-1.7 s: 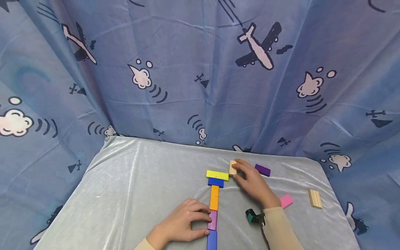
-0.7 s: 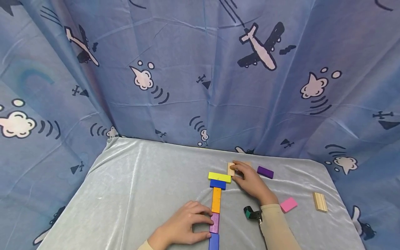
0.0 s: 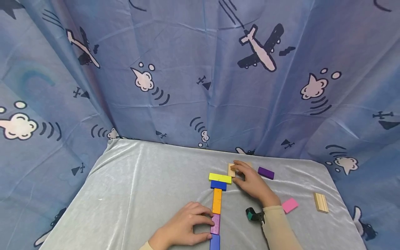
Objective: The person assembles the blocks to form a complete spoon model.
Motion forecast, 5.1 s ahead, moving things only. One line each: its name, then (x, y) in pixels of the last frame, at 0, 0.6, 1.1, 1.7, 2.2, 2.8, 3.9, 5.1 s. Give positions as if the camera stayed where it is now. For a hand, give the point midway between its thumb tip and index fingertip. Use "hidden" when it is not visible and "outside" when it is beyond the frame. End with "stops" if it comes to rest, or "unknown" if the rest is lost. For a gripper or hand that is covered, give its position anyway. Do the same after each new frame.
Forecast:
striped wooden block: (321, 202) (321, 202) (321, 202) (321, 202) (321, 202) (322, 204) (309, 194) (238, 162)
right hand: (238, 173) (257, 177) (281, 186) (302, 192) (317, 196) (322, 201) (310, 191) (243, 163)

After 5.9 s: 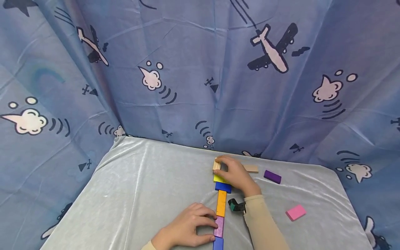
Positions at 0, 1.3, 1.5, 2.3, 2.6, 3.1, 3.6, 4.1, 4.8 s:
dark purple block: (273, 176) (273, 176) (273, 176) (273, 176) (273, 176) (272, 175) (272, 176) (269, 174) (250, 168)
right hand: (221, 165) (219, 168) (220, 167) (248, 163) (264, 167) (277, 176) (277, 177) (274, 174) (255, 167)

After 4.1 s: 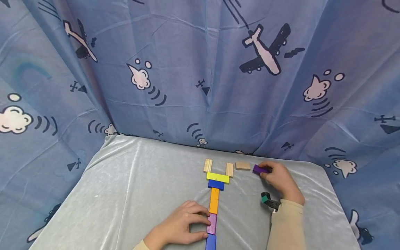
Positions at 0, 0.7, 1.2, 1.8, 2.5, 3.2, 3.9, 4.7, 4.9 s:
dark purple block: (261, 171) (243, 165) (225, 166) (219, 169) stops
right hand: (265, 171) (248, 164) (230, 166) (224, 169) (224, 169) (236, 173) (280, 200) (289, 209) (288, 208)

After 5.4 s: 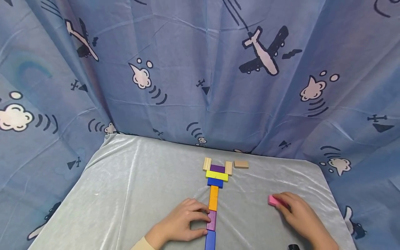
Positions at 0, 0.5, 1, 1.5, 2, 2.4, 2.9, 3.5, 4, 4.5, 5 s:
pink block: (276, 201) (263, 189) (244, 173) (228, 163) (220, 161) stops
right hand: (279, 200) (267, 186) (248, 173) (232, 163) (224, 159) (222, 161) (223, 162) (238, 161) (247, 163) stops

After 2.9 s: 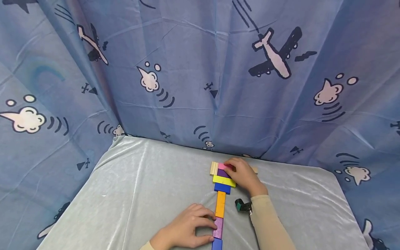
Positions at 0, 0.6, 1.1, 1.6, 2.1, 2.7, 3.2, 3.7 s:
plain tan wooden block: (254, 170) (252, 170) (249, 169) (249, 169) (247, 167) (240, 161) (226, 159) hidden
right hand: (230, 166) (246, 166) (256, 169) (256, 169) (254, 167) (247, 161) (234, 159) unknown

